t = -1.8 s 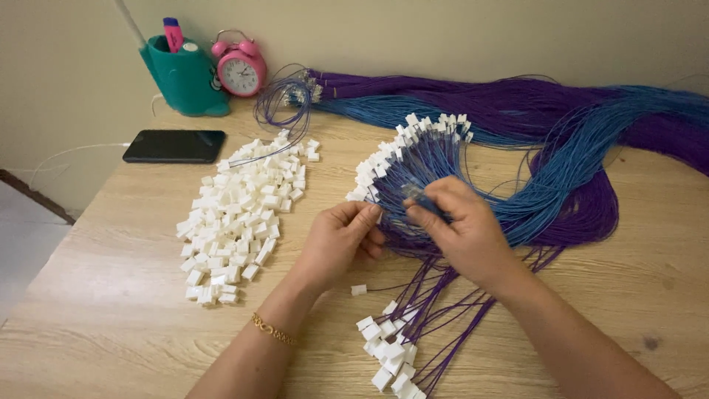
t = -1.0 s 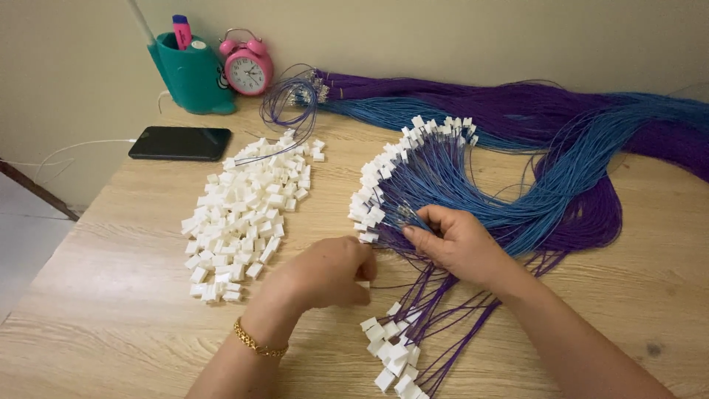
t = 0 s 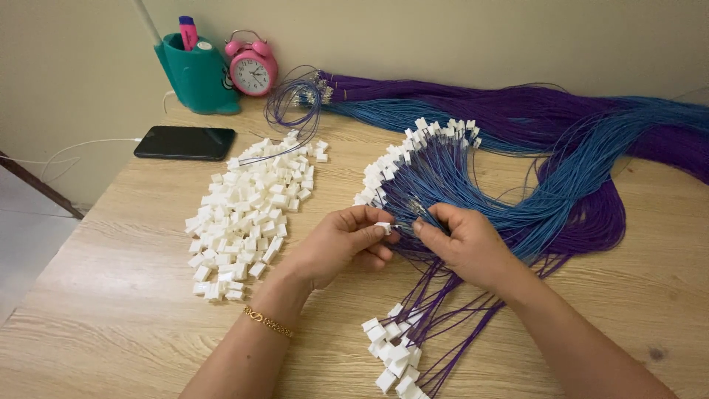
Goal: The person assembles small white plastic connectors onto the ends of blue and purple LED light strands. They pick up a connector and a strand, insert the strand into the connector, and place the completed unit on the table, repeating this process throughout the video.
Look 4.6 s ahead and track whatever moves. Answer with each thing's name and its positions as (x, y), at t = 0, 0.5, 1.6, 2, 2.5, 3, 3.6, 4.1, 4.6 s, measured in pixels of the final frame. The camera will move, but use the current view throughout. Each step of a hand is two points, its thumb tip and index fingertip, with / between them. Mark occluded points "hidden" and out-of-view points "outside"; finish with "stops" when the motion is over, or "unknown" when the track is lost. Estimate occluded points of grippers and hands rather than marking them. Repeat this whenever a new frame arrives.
bunch of blue wires with metal tips: (428, 217) (426, 218) (428, 211) (405, 276) (412, 253) (419, 232) (421, 220) stops
white connector on purple wire: (383, 228) (387, 231) (385, 221) (376, 213) hidden hidden hidden hidden hidden
white connector on purple wire: hidden hidden hidden hidden (388, 268) (393, 233) (398, 231) stops
left hand: (383, 230)/(391, 222) (387, 235)/(393, 225) (391, 227)/(392, 215) (378, 221)/(383, 206) (388, 229)/(399, 229) (386, 222)/(403, 227) (395, 227)/(403, 226) (402, 226)/(401, 228) (402, 226)/(401, 228)
right hand: (421, 226)/(420, 236) (420, 227)/(423, 239) (417, 218)/(420, 226) (413, 290)/(403, 282) (415, 265)/(409, 262) (417, 243)/(414, 243) (422, 231)/(419, 236) (416, 237)/(416, 236) (414, 235)/(417, 237)

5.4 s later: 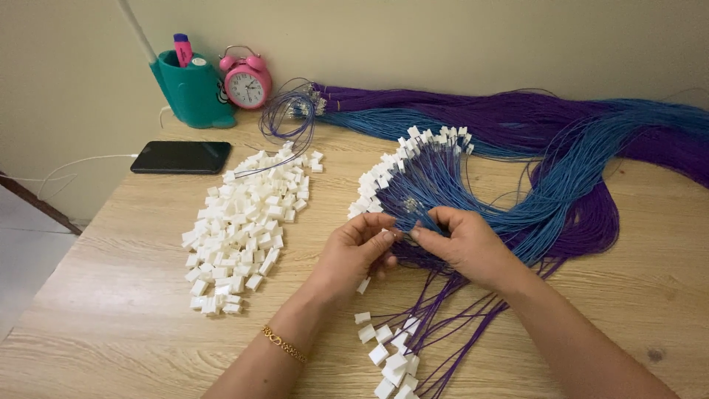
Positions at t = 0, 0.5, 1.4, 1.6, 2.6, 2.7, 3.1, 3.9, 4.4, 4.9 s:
left hand: (392, 234)/(394, 224) (383, 229)/(390, 222) (385, 225)/(390, 224) (388, 225)/(391, 226) (391, 232)/(388, 230) (390, 230)/(387, 228) (391, 231)/(387, 229) (390, 231)/(388, 227) (383, 271)/(389, 253) (384, 225)/(385, 214)
right hand: (413, 230)/(415, 236) (416, 244)/(420, 244) (418, 239)/(426, 240) (418, 236)/(426, 239) (413, 236)/(418, 238) (411, 236)/(417, 237) (410, 238)/(416, 240) (405, 233)/(410, 235) (416, 219)/(415, 224) (409, 226)/(416, 233)

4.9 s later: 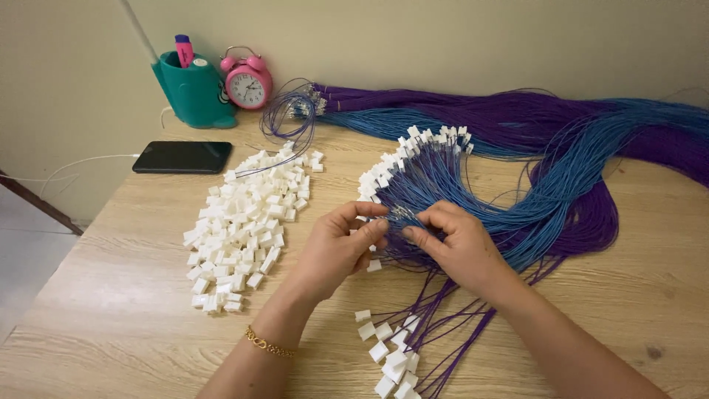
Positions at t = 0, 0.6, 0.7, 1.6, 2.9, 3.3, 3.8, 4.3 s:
bunch of blue wires with metal tips: (413, 222) (431, 213) (434, 209) (440, 214) (429, 225) (428, 225) (437, 202) (418, 222)
white connector on purple wire: hidden (363, 221) (366, 223) (378, 224) (384, 227) (386, 228) (371, 220) hidden
left hand: (385, 223)/(386, 213) (376, 224)/(380, 211) (375, 228)/(383, 213) (380, 225)/(384, 210) (388, 235)/(385, 207) (394, 238)/(391, 210) (376, 228)/(375, 208) (395, 225)/(391, 209)
right hand: (409, 224)/(417, 232) (415, 218)/(416, 225) (417, 213)/(421, 226) (414, 216)/(415, 220) (413, 232)/(424, 243) (412, 233)/(421, 244) (426, 206)/(423, 222) (408, 226)/(417, 252)

